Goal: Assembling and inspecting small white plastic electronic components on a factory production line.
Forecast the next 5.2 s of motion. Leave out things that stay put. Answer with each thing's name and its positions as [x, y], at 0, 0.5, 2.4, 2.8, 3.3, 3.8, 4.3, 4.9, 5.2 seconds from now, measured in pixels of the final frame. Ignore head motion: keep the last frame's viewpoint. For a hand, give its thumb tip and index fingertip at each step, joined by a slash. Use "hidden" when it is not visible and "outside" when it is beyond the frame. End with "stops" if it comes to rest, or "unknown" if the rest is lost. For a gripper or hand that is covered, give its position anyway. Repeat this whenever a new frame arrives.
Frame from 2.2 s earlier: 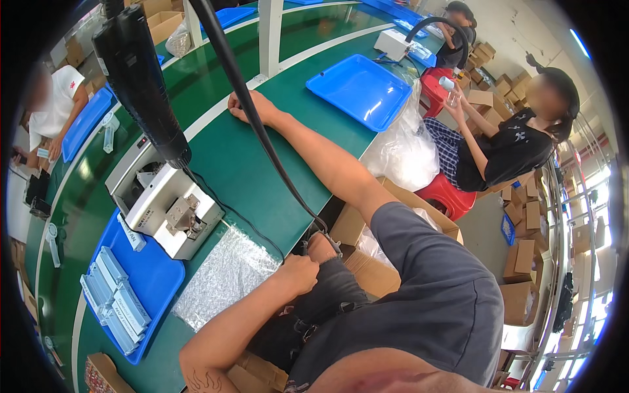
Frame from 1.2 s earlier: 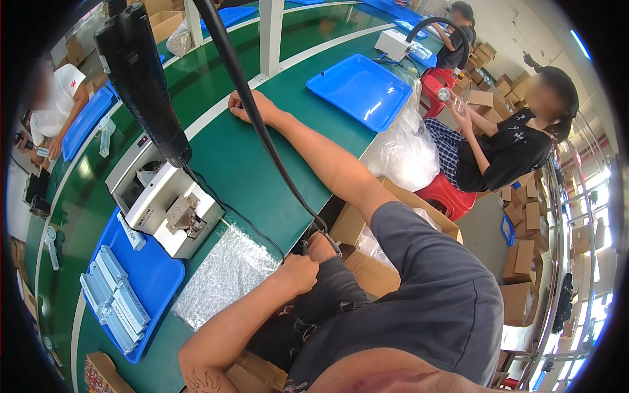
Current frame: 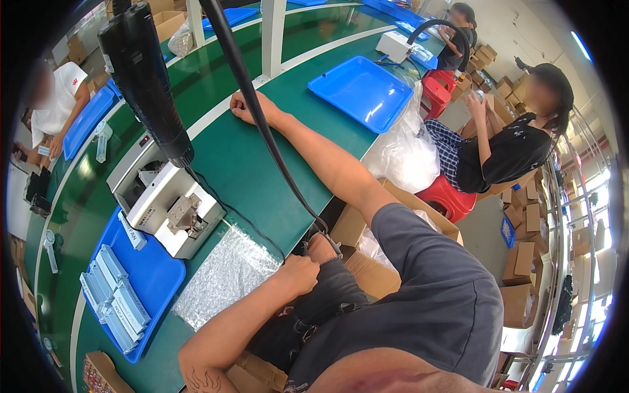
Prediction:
round pale blue fan head with wire: hidden hidden [381, 88] [381, 88] [381, 88] [389, 75] [326, 276] [243, 301] [244, 210]
pale blue plastic fan handle shell: [132, 232] [132, 232] [132, 232] [132, 232] [132, 232] [132, 232] [125, 221] [148, 255] [178, 242]

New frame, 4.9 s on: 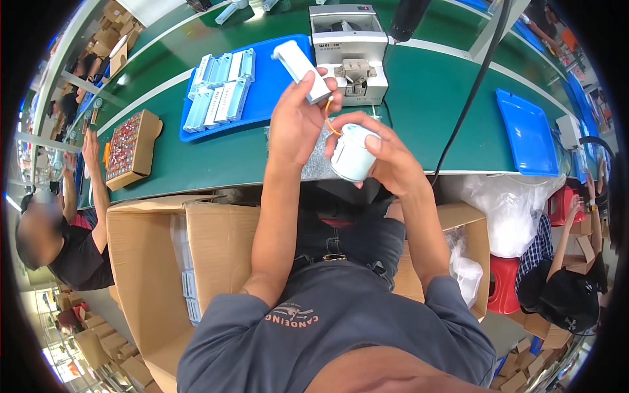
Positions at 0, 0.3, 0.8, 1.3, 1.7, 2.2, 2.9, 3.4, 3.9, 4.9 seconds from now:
round pale blue fan head with wire: [354, 153] [410, 105] [417, 108] [407, 116] [413, 115] [397, 131] [397, 136] [397, 142] [397, 141] [392, 141]
pale blue plastic fan handle shell: [302, 72] [337, 83] [345, 96] [344, 95] [346, 96] [353, 111] [358, 89] [364, 89] [375, 93] [368, 91]
left hand: [308, 72]/[318, 69] [335, 96]/[332, 73] [342, 107]/[346, 83] [340, 106]/[343, 82] [340, 108]/[344, 83] [352, 100]/[349, 92] [390, 113]/[377, 87] [396, 116]/[384, 86] [398, 122]/[389, 89] [394, 135]/[380, 96]
right hand: [368, 141]/[340, 127] [393, 114]/[403, 83] [401, 116]/[404, 87] [399, 125]/[396, 97] [401, 128]/[390, 95] [386, 147]/[391, 100] [386, 148]/[400, 104] [393, 154]/[404, 105] [391, 153]/[403, 109] [386, 144]/[395, 107]

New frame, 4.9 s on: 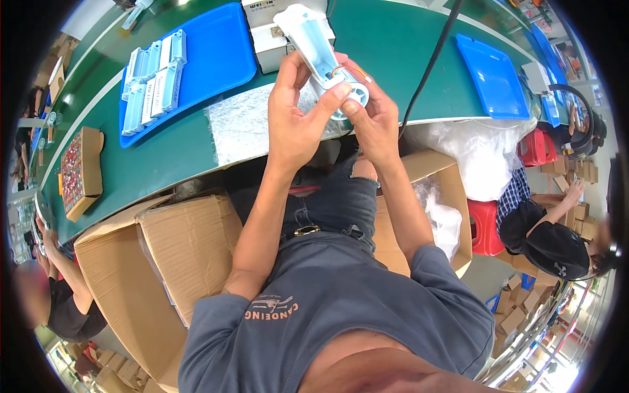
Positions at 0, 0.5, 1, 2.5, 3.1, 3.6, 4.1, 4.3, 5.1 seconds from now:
round pale blue fan head with wire: [346, 95] [342, 88] [340, 84] outside outside stops
pale blue plastic fan handle shell: [310, 44] [315, 37] [288, 43] outside outside stops
round pale blue fan head with wire: hidden hidden hidden hidden hidden [521, 102] [521, 102] [511, 103] [492, 104]
pale blue handle shell with printed label: hidden hidden hidden hidden hidden [169, 45] [199, 34] stops
left hand: [347, 89]/[325, 48] [343, 89]/[333, 52] [345, 104]/[327, 48] [310, 118]/[307, 113] [312, 102]/[311, 103] [163, 58]/[147, 54] [178, 73]/[172, 69] [177, 69]/[168, 70] [170, 54]/[158, 61]
right hand: [339, 101]/[344, 59] [344, 102]/[351, 57] [346, 104]/[355, 50] outside outside [377, 5]/[374, 4] [471, 30]/[468, 26] [518, 87]/[534, 93] [509, 119]/[490, 81]

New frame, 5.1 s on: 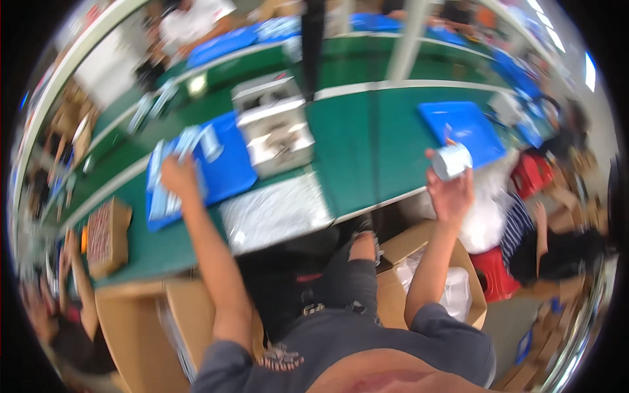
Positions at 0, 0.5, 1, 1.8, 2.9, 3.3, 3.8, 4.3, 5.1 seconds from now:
round pale blue fan head with wire: [451, 162] [353, 227] [328, 192] [309, 188] [320, 190] [322, 195] [307, 193] [315, 204] [315, 199]
pale blue plastic fan handle shell: [187, 143] [218, 158] [209, 161] [265, 164] [284, 147] [292, 155] [274, 156] [281, 175] [279, 169]
pale blue plastic fan handle shell: hidden [214, 143] [208, 157] [199, 179] stops
pale blue plastic fan handle shell: hidden [225, 150] [233, 155] hidden [227, 167] stops
left hand: [190, 152]/[179, 157] [219, 162]/[204, 156] [219, 169]/[215, 162] [253, 173]/[253, 164] [308, 168]/[290, 135] [314, 181]/[301, 149] [317, 200]/[296, 163] [310, 206]/[287, 165] [309, 198]/[294, 164]
right hand: [471, 168]/[449, 141] [378, 231]/[339, 200] [329, 206]/[331, 166] [308, 205]/[307, 160] [307, 209]/[320, 159] [311, 218]/[319, 164] [309, 215]/[315, 164] [303, 228]/[310, 164] [309, 220]/[315, 160]

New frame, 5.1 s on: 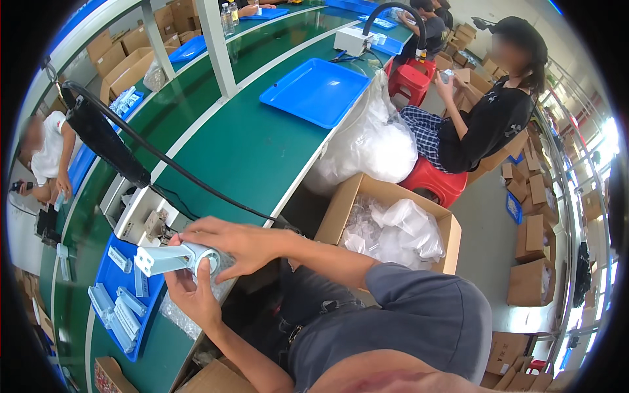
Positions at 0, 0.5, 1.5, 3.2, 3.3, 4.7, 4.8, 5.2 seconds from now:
round pale blue fan head with wire: [206, 261] [209, 265] [200, 263] [149, 106] [148, 105] [131, 125] [131, 125] hidden
pale blue plastic fan handle shell: [163, 259] [199, 253] [184, 239] [166, 99] [163, 102] [137, 127] [137, 127] hidden
round pale blue fan head with wire: [447, 76] [447, 76] hidden hidden hidden [365, 83] [344, 81] [313, 180]
pale blue plastic fan handle shell: [132, 302] [132, 302] [132, 302] [132, 302] [132, 302] [132, 288] [130, 303] [150, 268]
left hand: [204, 263]/[173, 243] [225, 260]/[199, 243] [225, 250]/[201, 243] [164, 280]/[162, 283] [165, 278]/[163, 280] [147, 284]/[134, 281] [145, 285]/[134, 282] [155, 276]/[147, 271]
right hand: [217, 280]/[180, 232] [208, 269]/[194, 246] [228, 259]/[211, 244] [180, 87]/[179, 93] [175, 91]/[175, 96] [337, 79]/[346, 74] [335, 75]/[344, 73] [321, 153]/[269, 176]

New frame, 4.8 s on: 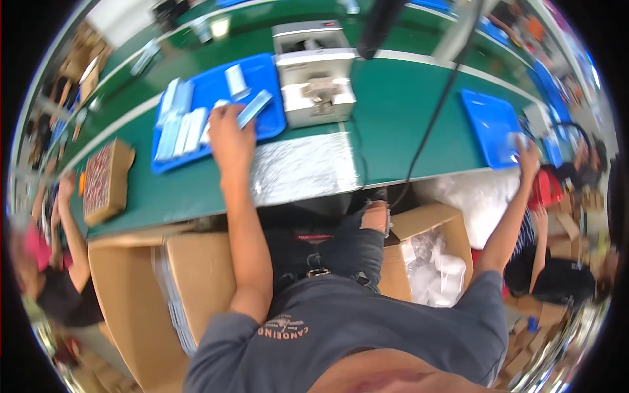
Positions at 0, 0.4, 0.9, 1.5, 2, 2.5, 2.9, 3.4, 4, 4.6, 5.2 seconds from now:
round pale blue fan head with wire: [516, 145] [468, 195] [347, 194] [338, 193] [347, 177] [351, 179] [350, 181] [350, 180] [353, 170] [337, 164] [346, 162]
pale blue plastic fan handle shell: [214, 120] [289, 112] [287, 130] [296, 133] [320, 137] [320, 138] [326, 142] [325, 134] [331, 122] [350, 116] [328, 110]
left hand: [247, 119]/[239, 107] [290, 123]/[281, 112] [280, 128]/[290, 113] [302, 135]/[292, 111] [341, 163]/[329, 115] [343, 165]/[331, 120] [345, 169]/[334, 126] [345, 173]/[332, 126] [357, 178]/[338, 128] [348, 176]/[330, 131] [348, 161]/[327, 124]
right hand: [517, 136]/[522, 140] [506, 190]/[462, 161] [342, 185]/[336, 172] [332, 197]/[331, 172] [352, 196]/[356, 146] [357, 196]/[359, 146] [356, 196]/[356, 148] [355, 194]/[356, 145] [353, 184]/[364, 138] [356, 149]/[352, 131] [381, 141]/[389, 135]

